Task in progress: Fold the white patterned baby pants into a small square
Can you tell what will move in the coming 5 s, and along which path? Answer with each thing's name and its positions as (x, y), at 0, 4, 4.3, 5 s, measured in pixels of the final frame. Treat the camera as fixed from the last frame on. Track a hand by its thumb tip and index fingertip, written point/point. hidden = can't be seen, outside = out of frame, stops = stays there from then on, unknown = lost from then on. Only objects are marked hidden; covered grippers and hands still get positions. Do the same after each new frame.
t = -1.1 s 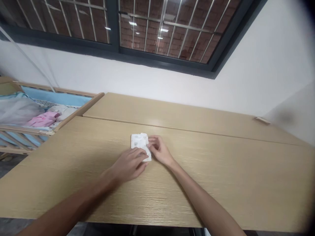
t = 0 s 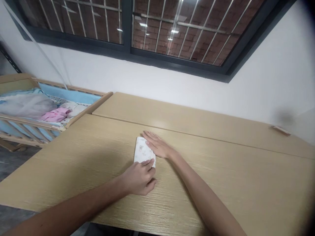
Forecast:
white patterned baby pants: (144, 152) outside (132, 184) (147, 167)
right hand: (146, 142)/(142, 134) (93, 200)/(98, 171) (166, 143)/(164, 136) (169, 136)/(167, 134)

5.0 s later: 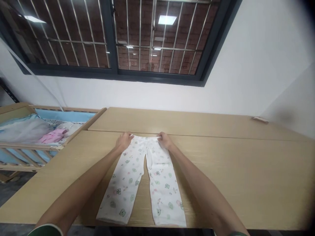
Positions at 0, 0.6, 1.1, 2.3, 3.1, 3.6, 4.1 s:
white patterned baby pants: (143, 170) (145, 165) (146, 167) (125, 171) (125, 165) (125, 165) (138, 163)
left hand: (133, 135)/(132, 138) (172, 174)/(164, 171) unknown
right hand: (160, 139)/(158, 137) (158, 134)/(160, 133) (159, 134)/(160, 133) (132, 131)/(132, 128) (116, 174)/(111, 162) (132, 138)/(129, 133) (140, 137)/(137, 130)

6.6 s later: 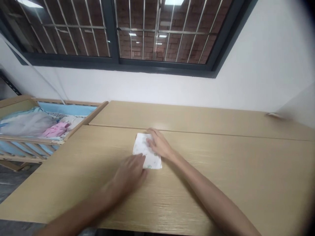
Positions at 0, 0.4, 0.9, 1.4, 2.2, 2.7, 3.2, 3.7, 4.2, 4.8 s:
white patterned baby pants: (147, 152) (147, 152) (147, 152) (143, 149) (145, 143) (144, 140) (144, 140) (146, 142) (150, 145) (144, 145)
left hand: (146, 166)/(146, 155) (148, 187)/(143, 168) (145, 183)/(144, 168) (134, 160)/(137, 161) (137, 143)/(136, 142) (144, 144)/(143, 133) (146, 154)/(144, 140) (141, 148)/(143, 137) (141, 147)/(141, 141) (142, 151)/(143, 149)
right hand: (148, 140)/(145, 131) (132, 159)/(126, 150) (137, 138)/(134, 130) (154, 176)/(147, 154) (154, 142)/(156, 142) (148, 145)/(148, 133) (147, 149)/(148, 137) (155, 150)/(150, 138) (159, 135)/(163, 132) (155, 142)/(157, 134)

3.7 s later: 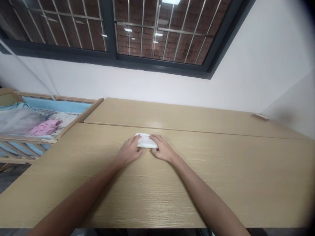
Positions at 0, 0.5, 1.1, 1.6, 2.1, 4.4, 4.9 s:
white patterned baby pants: (146, 141) (151, 144) (145, 145) (143, 143) (143, 143) outside outside
left hand: (140, 147)/(141, 136) (141, 147)/(141, 140) (141, 150)/(142, 148) (151, 168)/(152, 162) (152, 166)/(152, 151) unknown
right hand: (154, 149)/(149, 137) (159, 134)/(162, 131) (155, 141)/(156, 134) (142, 154)/(135, 146) (148, 140)/(144, 132) outside (82, 229)/(71, 213)

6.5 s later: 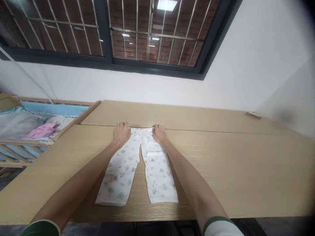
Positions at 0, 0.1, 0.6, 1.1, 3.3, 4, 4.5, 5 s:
white patterned baby pants: (138, 161) (138, 161) (139, 158) (139, 158) (126, 165) (126, 165) (138, 159) (141, 159)
left hand: (131, 128)/(129, 125) (139, 132)/(137, 130) (185, 207)/(170, 199) (173, 195)/(168, 202) unknown
right hand: (154, 129)/(153, 128) (154, 128)/(154, 127) (155, 129)/(155, 129) (156, 129)/(156, 127) (124, 135)/(126, 127) (137, 135)/(134, 129) (143, 195)/(135, 187) (151, 174)/(145, 175)

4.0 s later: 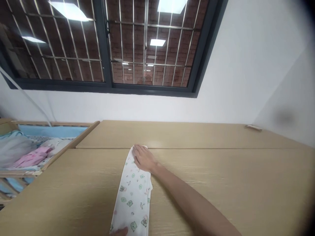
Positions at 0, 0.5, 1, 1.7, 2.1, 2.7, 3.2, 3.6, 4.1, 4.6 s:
white patterned baby pants: (134, 191) (135, 189) (138, 193) (141, 175) (136, 176) (136, 176) (136, 176) (136, 174) (134, 166) (135, 168)
right hand: (135, 159)/(131, 151) outside/(131, 235) (151, 215)/(144, 216) (148, 157)/(149, 155) (132, 189)/(125, 172) (134, 171)/(130, 160) (138, 166)/(135, 159) (145, 181)/(142, 168) (147, 171)/(144, 172) (147, 166)/(149, 160)

